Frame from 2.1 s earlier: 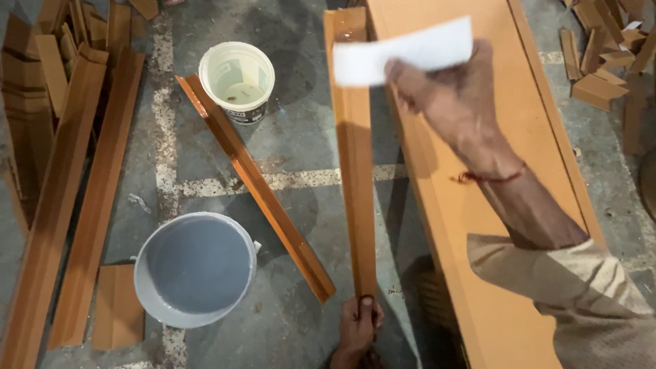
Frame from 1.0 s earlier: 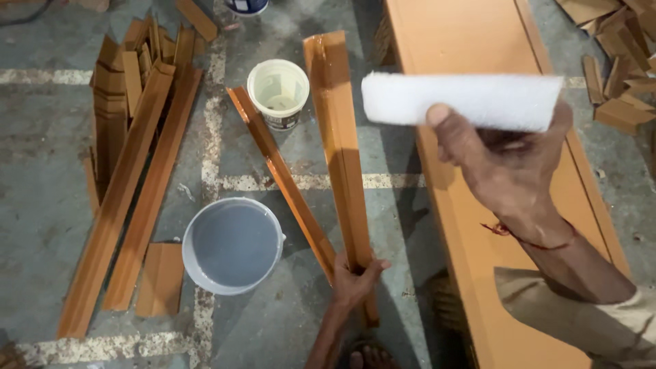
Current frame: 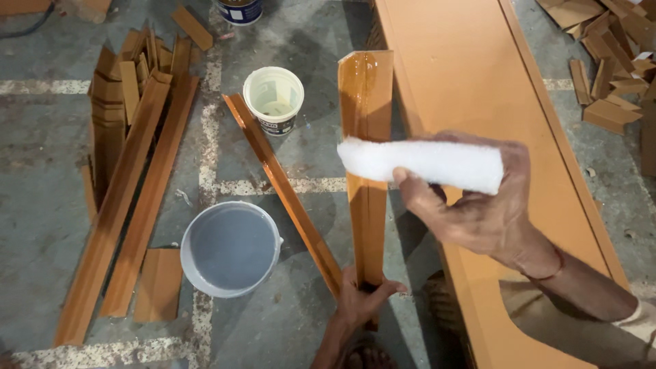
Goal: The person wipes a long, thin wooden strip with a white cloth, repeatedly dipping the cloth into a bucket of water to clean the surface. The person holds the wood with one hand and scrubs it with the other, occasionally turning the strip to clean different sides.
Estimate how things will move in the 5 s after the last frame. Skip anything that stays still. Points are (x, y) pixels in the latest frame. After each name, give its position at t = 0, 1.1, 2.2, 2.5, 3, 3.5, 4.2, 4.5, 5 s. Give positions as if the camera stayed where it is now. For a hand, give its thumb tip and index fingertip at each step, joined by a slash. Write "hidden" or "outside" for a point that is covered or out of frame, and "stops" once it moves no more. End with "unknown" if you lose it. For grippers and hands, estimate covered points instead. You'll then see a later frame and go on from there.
white foam sponge strip: (422, 163) (483, 145) (539, 80) (476, 124) (517, 64) (490, 156) (431, 210) (536, 148) (404, 234)
long orange-brown angled wooden strip: (367, 195) (382, 186) (386, 191) (379, 190) (381, 188) (386, 196) (378, 179) (390, 187) (369, 178)
left hand: (399, 283)/(383, 289) (404, 283)/(386, 279) (403, 279)/(382, 283) (401, 279)/(382, 285) (402, 275)/(381, 278) (401, 277)/(380, 282) (402, 278)/(381, 283) (406, 280)/(385, 284) (396, 277)/(380, 276)
right hand: (414, 170)/(455, 134) (433, 172)/(502, 138) (456, 173)/(515, 128) (444, 163)/(497, 118) (479, 123)/(476, 103) (516, 159)/(456, 182) (437, 247)/(414, 196) (471, 221)/(457, 182) (389, 245)/(392, 240)

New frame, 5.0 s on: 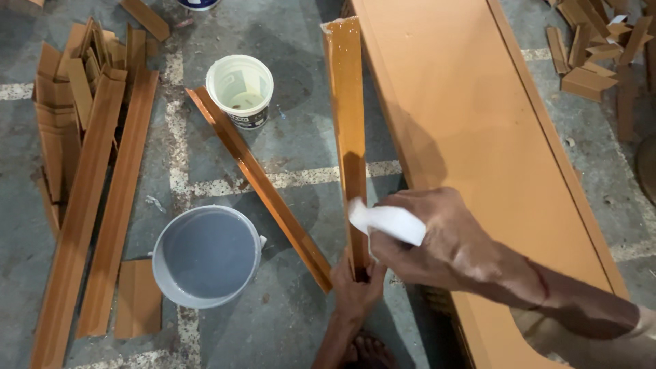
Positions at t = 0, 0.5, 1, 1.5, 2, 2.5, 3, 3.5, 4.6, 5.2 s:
white foam sponge strip: (388, 220) (397, 196) (432, 137) (438, 167) (397, 200) (314, 189) (217, 278) (247, 214) (349, 150) (364, 205)
long orange-brown angled wooden strip: (352, 159) (352, 152) (359, 154) (358, 159) (358, 162) (350, 225) (354, 200) (349, 208) (356, 202) (355, 200)
left hand: (385, 259)/(369, 259) (386, 258)/(371, 263) (391, 260)/(373, 265) (389, 264)/(371, 269) (385, 268)/(369, 269) (382, 276)/(383, 276) (371, 276)/(389, 272) (359, 278)/(387, 263) (378, 293)/(402, 290) (377, 292)/(397, 291)
right hand: (374, 234)/(376, 227) (389, 230)/(374, 210) (410, 177)/(408, 141) (442, 195)/(424, 166) (389, 222)/(400, 228) (312, 209)/(303, 192) (227, 276)/(216, 278) (244, 211)/(252, 219) (344, 158)/(353, 156) (360, 216)/(362, 215)

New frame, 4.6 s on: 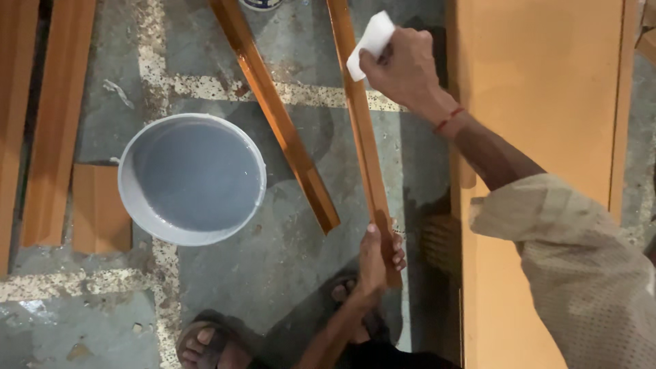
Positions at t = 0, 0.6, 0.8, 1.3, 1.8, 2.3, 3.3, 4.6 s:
white foam sponge strip: (371, 43) (376, 126) (389, 97) (361, 48) (369, 73) (380, 165) (374, 152) (237, 161)
long orange-brown angled wooden strip: (361, 118) (360, 115) (358, 118) (366, 128) (362, 131) (359, 125) (353, 121) (360, 103)
right hand: (363, 54)/(373, 53) (369, 139)/(370, 137) (384, 107)/(388, 106) (366, 38)/(374, 53) (364, 89)/(371, 81) (377, 171)/(370, 174) (372, 163)/(376, 170) (239, 175)/(227, 156)

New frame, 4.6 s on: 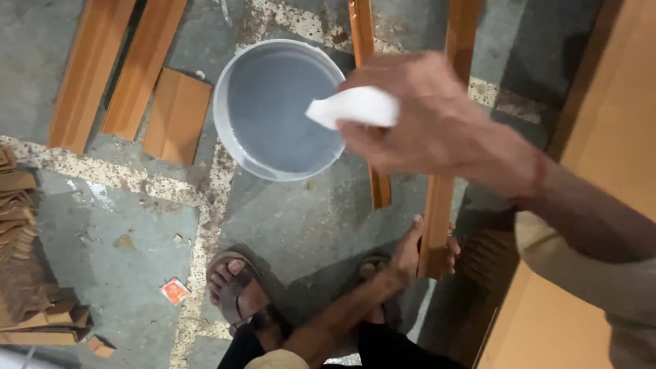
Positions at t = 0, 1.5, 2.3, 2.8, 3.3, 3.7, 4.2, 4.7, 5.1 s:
white foam sponge strip: (354, 107) outside outside outside outside outside outside (486, 61) (484, 84)
long orange-brown angled wooden strip: (454, 92) (445, 72) (444, 74) (442, 79) (443, 84) (450, 85) stops
left hand: (412, 216)/(449, 230) (407, 183)/(443, 197) (405, 181)/(436, 197) (402, 181)/(432, 198) (402, 183)/(432, 198) (406, 182)/(434, 199) (407, 187)/(441, 202) (408, 186)/(441, 201) (410, 179)/(444, 197)
right hand: (352, 121)/(345, 99) outside outside outside outside outside outside (475, 72)/(476, 63) (477, 95)/(478, 96)

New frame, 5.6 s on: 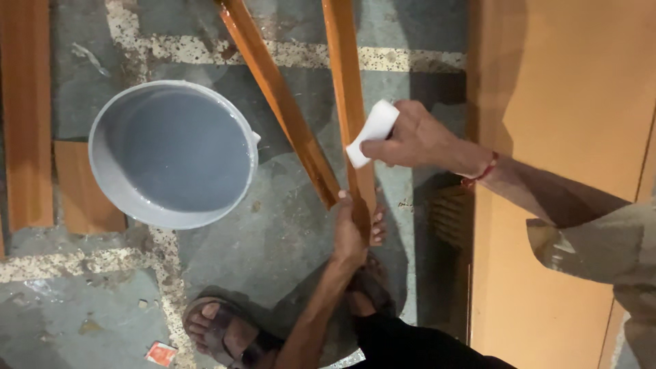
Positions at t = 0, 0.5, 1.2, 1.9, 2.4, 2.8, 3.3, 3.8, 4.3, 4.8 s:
white foam sponge strip: (373, 132) (372, 82) (365, 126) (366, 145) (361, 54) (371, 100) (367, 136) (370, 88) (282, 112) (151, 144)
long orange-brown angled wooden strip: (347, 80) (346, 82) (347, 83) (343, 85) (352, 96) (345, 89) (343, 88) (341, 81) (348, 119) (373, 151)
left hand: (338, 192)/(380, 191) (338, 192)/(379, 191) (338, 191)/(379, 190) (338, 193)/(377, 191) (347, 193)/(373, 195) (342, 190)/(371, 188) (339, 188)/(368, 190) (339, 186)/(369, 188) (342, 194)/(368, 184) (360, 202)/(381, 194)
right hand: (367, 146)/(367, 136) (366, 100)/(368, 90) (361, 137)/(356, 127) (366, 154)/(363, 146) (357, 72)/(357, 35) (367, 110)/(365, 108) (366, 150)/(359, 150) (376, 96)/(360, 108) (272, 144)/(260, 120) (172, 178)/(103, 173)

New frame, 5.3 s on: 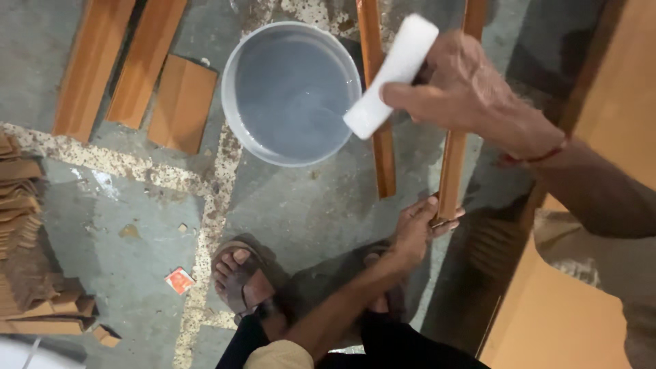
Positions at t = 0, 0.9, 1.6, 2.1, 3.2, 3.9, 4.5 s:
white foam sponge strip: (392, 75) (491, 130) (496, 54) (493, 72) (488, 168) (485, 166) (481, 181)
long orange-brown angled wooden strip: (464, 77) (460, 80) (467, 93) (465, 87) (468, 94) (464, 100) (461, 103)
left hand: (432, 198)/(448, 197) (431, 190)/(447, 197) (436, 194)/(451, 199) (434, 188)/(445, 194) (440, 180)/(445, 193) (439, 172)/(446, 181) (438, 169)/(444, 174)
right hand: (392, 96)/(400, 83) (475, 145)/(487, 138) (492, 61)/(503, 58) (484, 87)/(490, 86) (475, 183)/(487, 182) (473, 183)/(473, 177) (469, 193)/(481, 198)

